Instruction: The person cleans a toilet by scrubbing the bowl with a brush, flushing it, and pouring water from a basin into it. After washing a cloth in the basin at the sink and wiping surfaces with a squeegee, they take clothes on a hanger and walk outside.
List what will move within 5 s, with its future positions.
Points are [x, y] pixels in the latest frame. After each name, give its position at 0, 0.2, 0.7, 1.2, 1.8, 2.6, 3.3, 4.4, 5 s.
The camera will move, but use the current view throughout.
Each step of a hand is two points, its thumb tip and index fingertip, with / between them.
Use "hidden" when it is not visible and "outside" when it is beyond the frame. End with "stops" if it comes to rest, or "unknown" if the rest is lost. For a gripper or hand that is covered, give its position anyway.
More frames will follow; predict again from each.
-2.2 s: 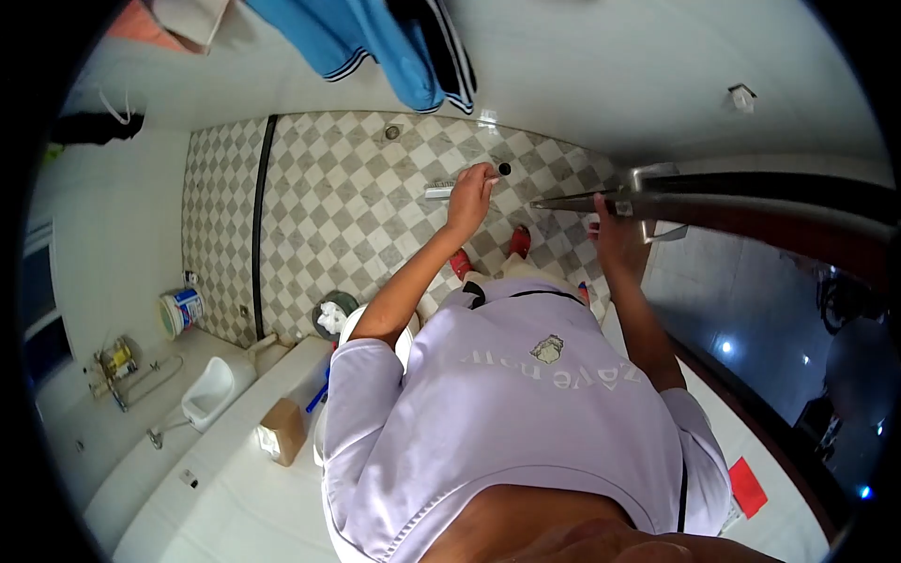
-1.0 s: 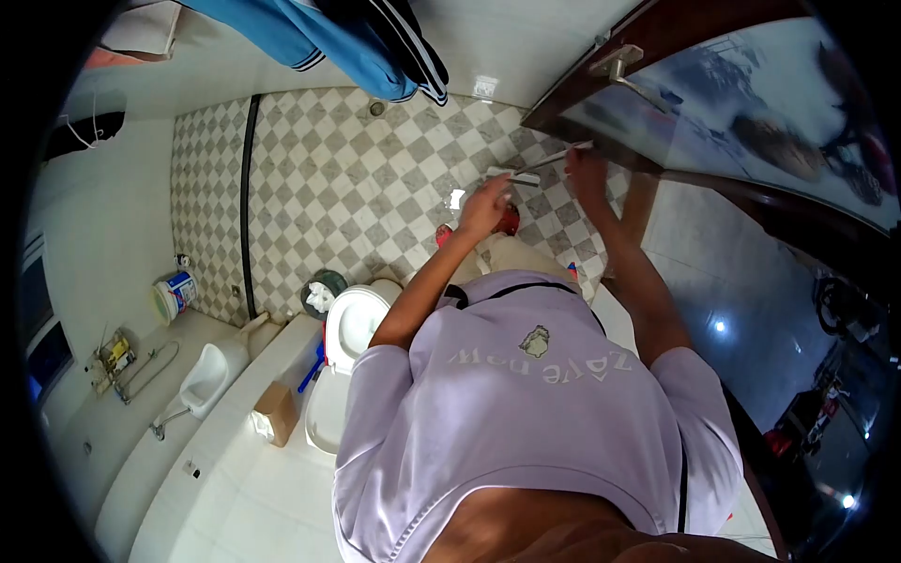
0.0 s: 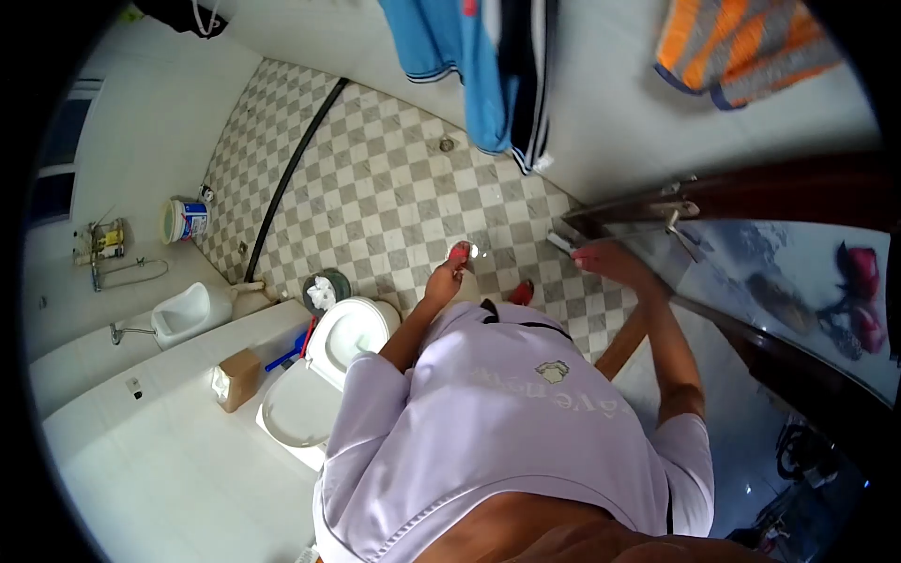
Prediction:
blue and black jacket on hanger: [479, 63] [479, 63] outside outside [549, 208] [623, 439] [678, 458] [692, 441] [698, 440]
left hand: [460, 273]/[463, 260] [443, 246]/[448, 235] [374, 253]/[375, 245] [369, 245]/[372, 239] [415, 248]/[422, 244] [574, 294]/[579, 291] [707, 346]/[705, 347] [718, 332]/[717, 331] [733, 356]/[732, 355]
right hand: [582, 258]/[583, 253] [559, 135]/[554, 116] unknown

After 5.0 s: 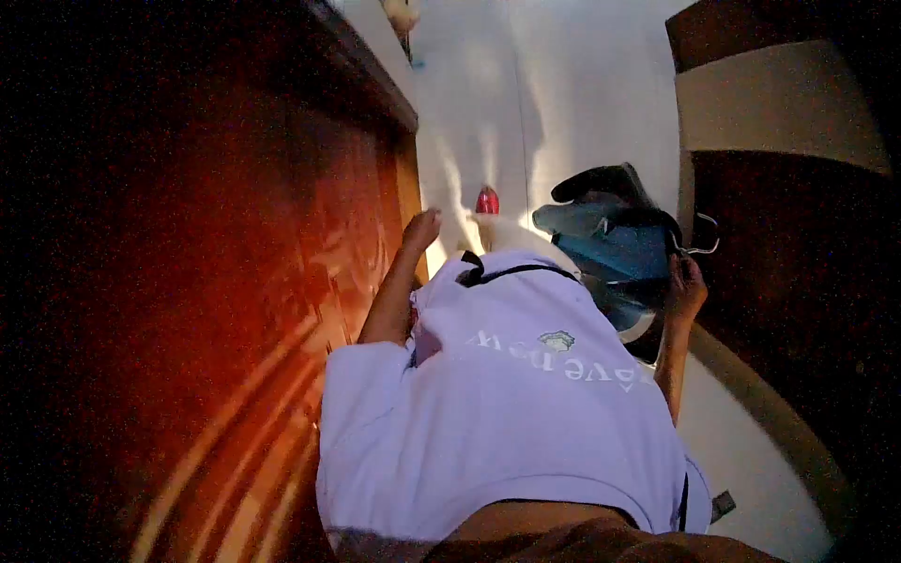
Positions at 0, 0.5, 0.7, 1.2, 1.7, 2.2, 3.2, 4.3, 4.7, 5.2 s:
blue and black jacket on hanger: [612, 253] [623, 261] [641, 253] [646, 134] outside hidden hidden hidden hidden hidden
left hand: [438, 220]/[438, 213] [420, 272]/[419, 267] [462, 216]/[462, 206] [417, 170]/[420, 165] [425, 62]/[424, 60] outside unknown
right hand: [677, 264]/[682, 256] [690, 292]/[700, 284] [722, 296]/[730, 294] [726, 142]/[727, 146] outside/[721, 5] unknown

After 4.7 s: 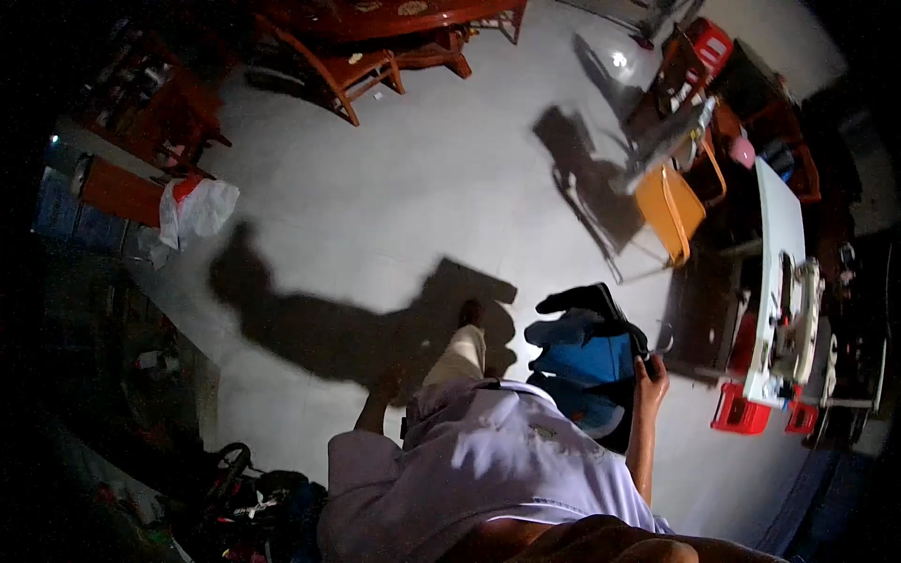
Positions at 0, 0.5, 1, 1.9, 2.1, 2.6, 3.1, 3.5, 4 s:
blue and black jacket on hanger: [588, 359] [608, 156] [614, 51] outside outside outside outside stops
left hand: [409, 376]/[408, 372] [478, 144]/[478, 140] [472, 108]/[470, 106] outside outside outside outside outside outside
right hand: [640, 358]/[651, 354] [659, 157]/[665, 154] [646, 50]/[650, 53] outside outside outside outside stops

